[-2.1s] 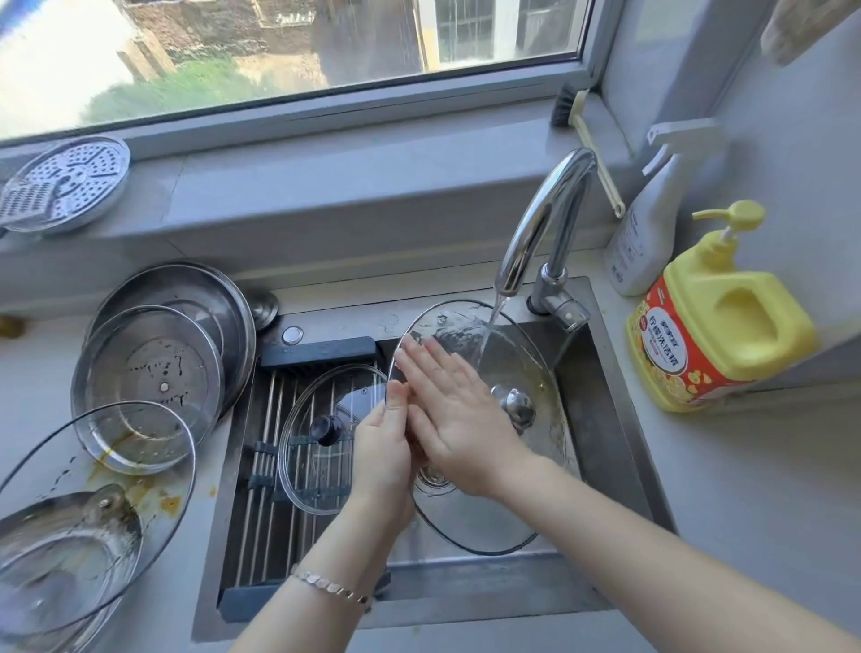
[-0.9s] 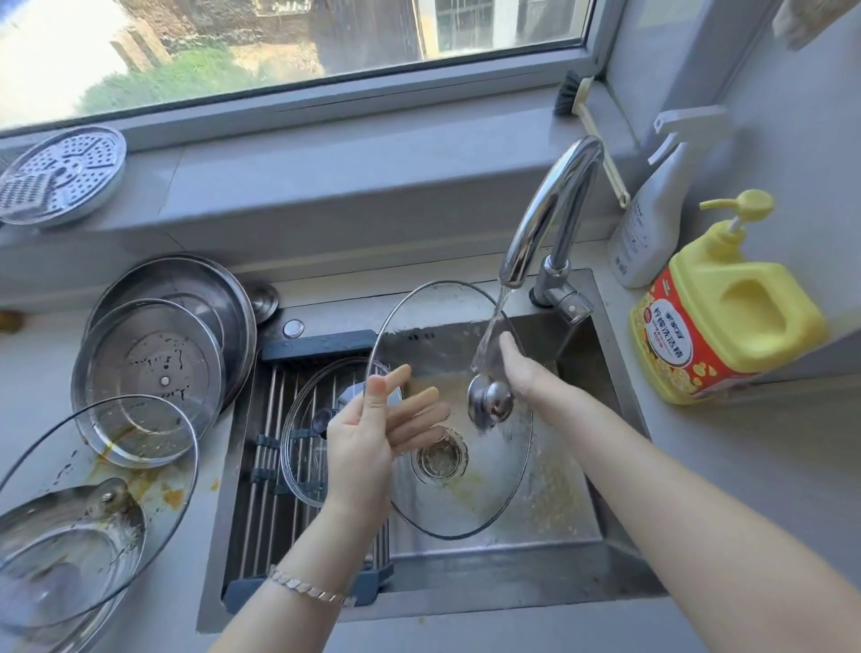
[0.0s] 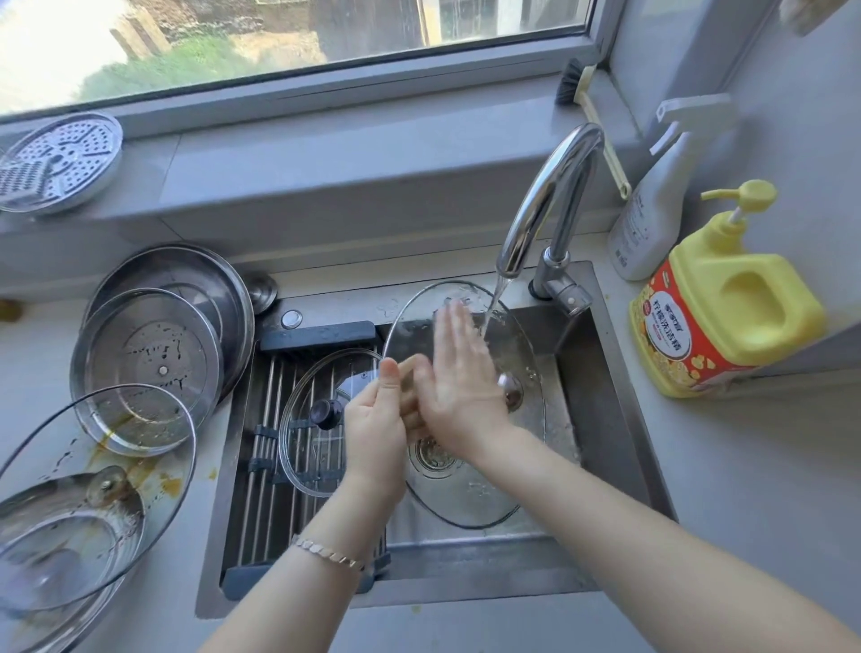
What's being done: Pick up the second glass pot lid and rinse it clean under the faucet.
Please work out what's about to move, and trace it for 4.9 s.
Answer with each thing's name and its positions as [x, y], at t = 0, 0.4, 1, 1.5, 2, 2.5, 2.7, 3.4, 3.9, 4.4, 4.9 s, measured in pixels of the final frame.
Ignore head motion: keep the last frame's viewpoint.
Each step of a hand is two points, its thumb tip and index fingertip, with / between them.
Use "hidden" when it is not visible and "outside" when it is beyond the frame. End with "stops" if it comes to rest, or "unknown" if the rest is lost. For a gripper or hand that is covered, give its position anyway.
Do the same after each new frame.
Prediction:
glass pot lid with steel knob: [464, 403] [421, 358] [419, 349] [411, 348] [454, 403] [533, 427] [519, 390] [476, 465] [544, 432] [480, 428] [469, 369]
left hand: [392, 355]/[427, 359] [317, 342]/[360, 336] [319, 340]/[360, 332] [309, 351]/[346, 337] [336, 375]/[384, 373] [418, 432]/[454, 449] [407, 402]/[436, 420] [432, 408]/[433, 412] [469, 397]/[477, 410] [383, 353]/[411, 362] [346, 381]/[383, 378]
right hand: [416, 353]/[443, 303] [477, 408]/[493, 352] [409, 445]/[409, 383] [436, 459]/[427, 398] [546, 353]/[558, 358] [610, 337]/[597, 358] [612, 310]/[597, 337] [506, 393]/[507, 415] [573, 381]/[555, 373] [544, 441]/[538, 436] [571, 305]/[545, 328]

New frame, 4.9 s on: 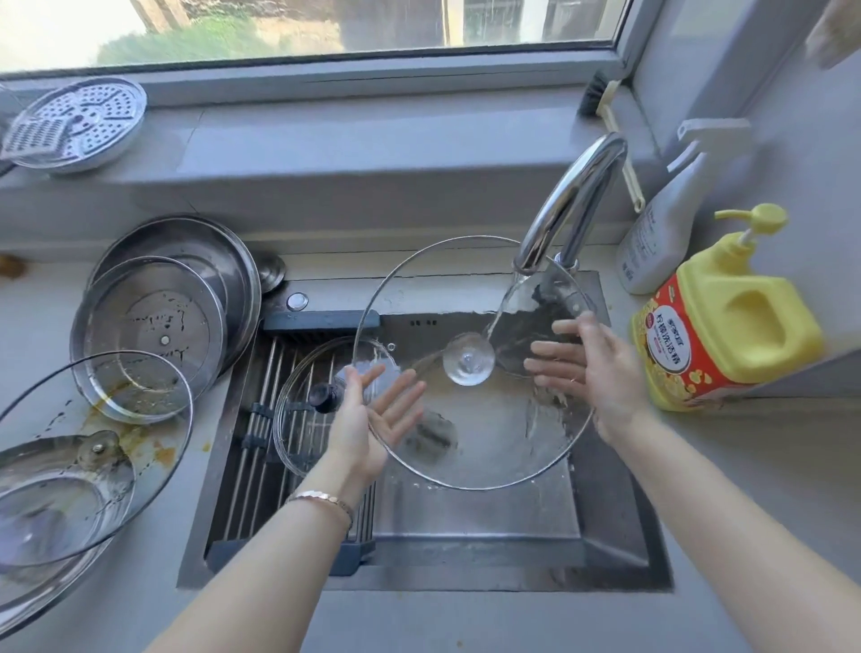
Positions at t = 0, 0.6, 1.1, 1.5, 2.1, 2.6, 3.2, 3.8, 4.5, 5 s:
glass pot lid with steel knob: [475, 362] [440, 411] [421, 405] [455, 436] [502, 426] [513, 421] [458, 413] [352, 440] [330, 448] [324, 447]
large glass pot lid with wire loop: [82, 458] [82, 458] [82, 458] [82, 458] [82, 458] [82, 458] [82, 458] [82, 458] [82, 458] [59, 453]
left hand: [351, 364]/[388, 365] [390, 342]/[403, 355] [397, 330]/[396, 365] [407, 380]/[417, 388] [390, 455]/[405, 443] [370, 499]/[388, 496] [287, 467]/[305, 463] [214, 506]/[232, 503] [150, 498]/[174, 501] [108, 476]/[121, 477]
right hand: [581, 308]/[553, 328] [574, 335]/[576, 328] [523, 348]/[519, 346] [405, 479]/[416, 431] [525, 385]/[510, 390] [523, 366]/[510, 383] [512, 369]/[494, 374] [400, 424]/[393, 417] [341, 437]/[343, 401] [326, 469]/[312, 458]

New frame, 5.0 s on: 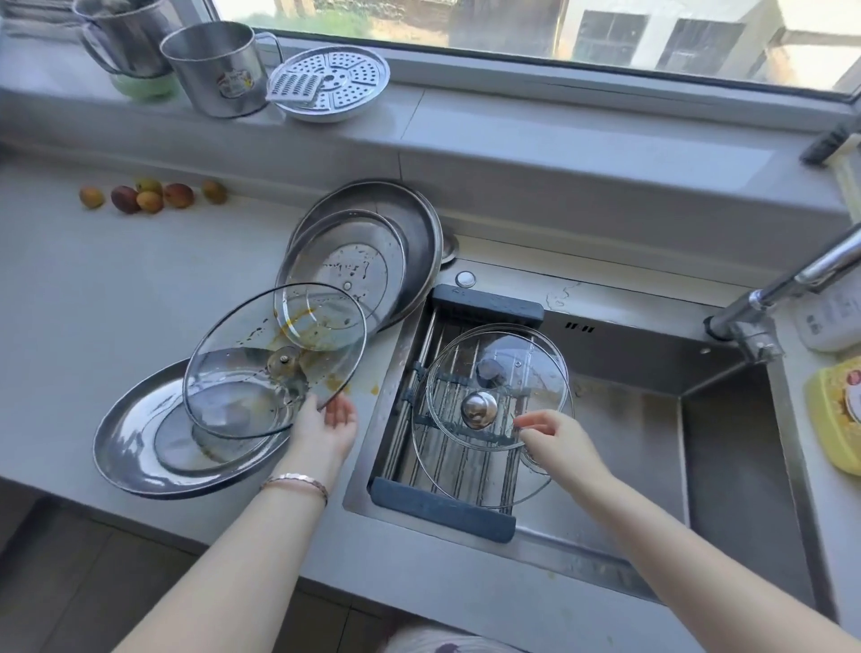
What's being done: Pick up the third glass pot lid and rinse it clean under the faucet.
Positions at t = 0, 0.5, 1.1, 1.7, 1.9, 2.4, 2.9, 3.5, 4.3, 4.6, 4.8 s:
large glass pot lid with wire loop: [274, 359] [271, 348] [530, 310] [683, 403] [641, 390] [642, 389] [655, 392] [663, 395] [696, 408] [704, 411] [703, 413]
chrome faucet handle: [759, 349] [759, 349] [759, 349] [759, 349] [759, 349] [766, 344] [774, 344] [812, 339] stops
left hand: [317, 390]/[333, 393] [316, 377]/[322, 367] [482, 405]/[494, 392] [585, 338]/[611, 362] [570, 338]/[595, 360] [577, 332]/[598, 353] [587, 329]/[610, 352] [595, 331]/[619, 356] [612, 335]/[636, 361] [617, 340]/[644, 366] [618, 341]/[641, 368]
right hand: [526, 435]/[509, 422] [534, 445]/[522, 438] [662, 325]/[617, 342] [836, 385]/[781, 392] [803, 355]/[760, 377] [756, 344]/[740, 361] [766, 351]/[747, 367] [711, 353]/[730, 326] [677, 408]/[661, 352] [653, 381]/[644, 327] [659, 358]/[662, 308]

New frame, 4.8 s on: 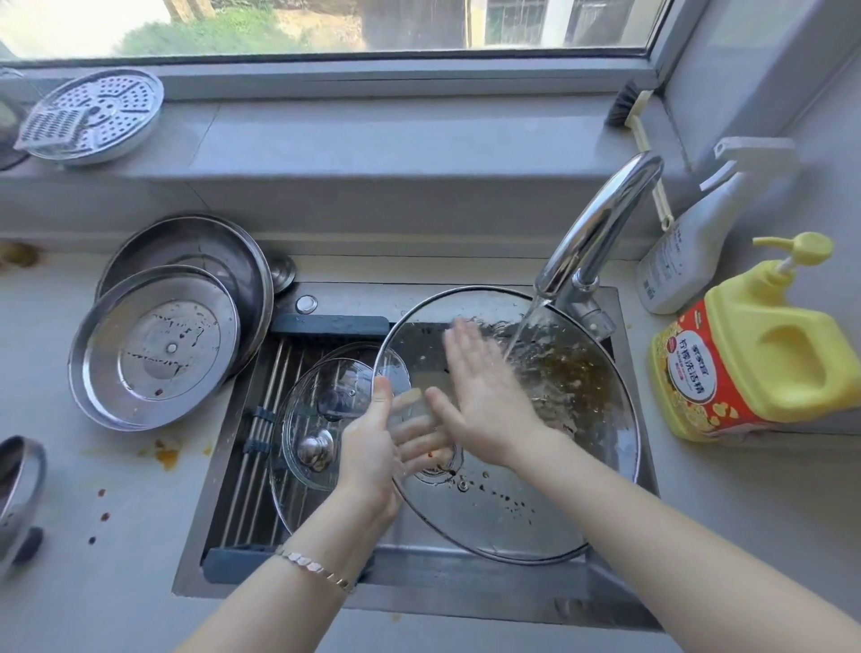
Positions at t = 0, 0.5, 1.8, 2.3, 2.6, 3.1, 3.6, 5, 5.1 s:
large glass pot lid with wire loop: [506, 423] [502, 432] [477, 387] [456, 344] [440, 347] [491, 362] [532, 400] [494, 415] [523, 431]
left hand: [386, 373]/[428, 392] [381, 380]/[424, 399] [365, 366]/[404, 379] [347, 338]/[385, 351] [333, 340]/[371, 352] [366, 350]/[415, 358] [396, 379]/[451, 378] [491, 404]/[492, 427] [510, 390]/[500, 428]
right hand: [431, 383]/[444, 321] [446, 358]/[457, 304] [446, 444]/[464, 371] [464, 461]/[466, 411] [468, 457]/[462, 385] [409, 438]/[416, 351] [442, 431]/[419, 366] [526, 448]/[513, 434] [556, 431]/[536, 420]

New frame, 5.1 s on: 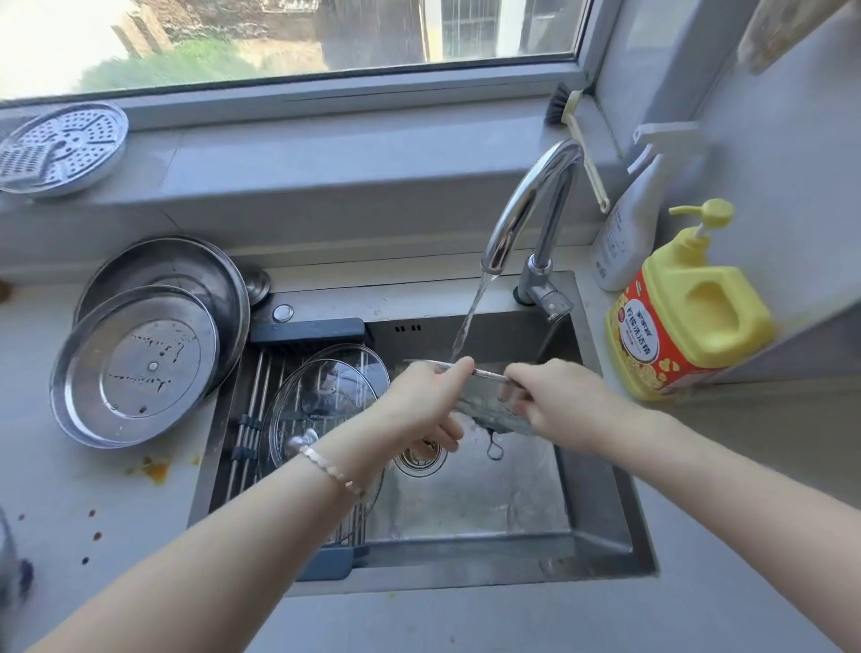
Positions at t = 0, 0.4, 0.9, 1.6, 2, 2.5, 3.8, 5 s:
large glass pot lid with wire loop: [487, 397] [499, 429] [443, 390] [445, 404] [448, 406] [449, 389] [411, 367] [421, 390]
left hand: [471, 360]/[466, 397] [481, 402]/[493, 407] [404, 328]/[427, 347] [393, 333]/[418, 360] [405, 336]/[427, 361] [393, 329]/[419, 362] [311, 332]/[349, 342] [300, 359]/[340, 376]
right hand: [517, 394]/[499, 388] [516, 392]/[502, 402] [425, 346]/[443, 306] [406, 326]/[427, 287] [430, 314]/[458, 286] [405, 332]/[431, 296] [415, 411]/[442, 352] [493, 362]/[512, 339]

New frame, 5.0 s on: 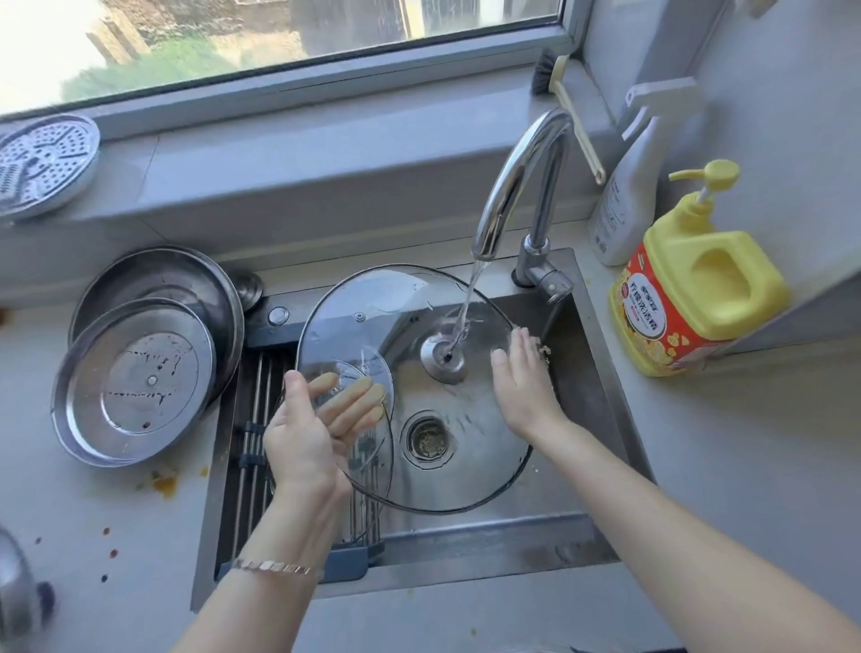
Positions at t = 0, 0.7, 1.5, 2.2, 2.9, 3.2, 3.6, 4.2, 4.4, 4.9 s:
large glass pot lid with wire loop: [420, 388] [445, 406] [462, 436] [516, 385] [429, 387] [514, 417] [492, 422] [511, 379] [494, 403] [431, 395]
left hand: [291, 366]/[334, 380] [332, 357]/[369, 375] [379, 353]/[406, 379] [393, 398]/[423, 416] [334, 353]/[351, 380] [417, 388]/[401, 413] [382, 348]/[397, 325] [390, 398]/[429, 406] [384, 406]/[403, 405] [385, 336]/[395, 350]
right hand: [494, 351]/[512, 325] [508, 343]/[509, 315] [384, 409]/[360, 339] [572, 292]/[569, 299] [532, 356]/[506, 381] [540, 420]/[542, 455] [549, 396]/[554, 398] [553, 255]/[550, 282] [560, 291]/[557, 317] [518, 358]/[521, 368]

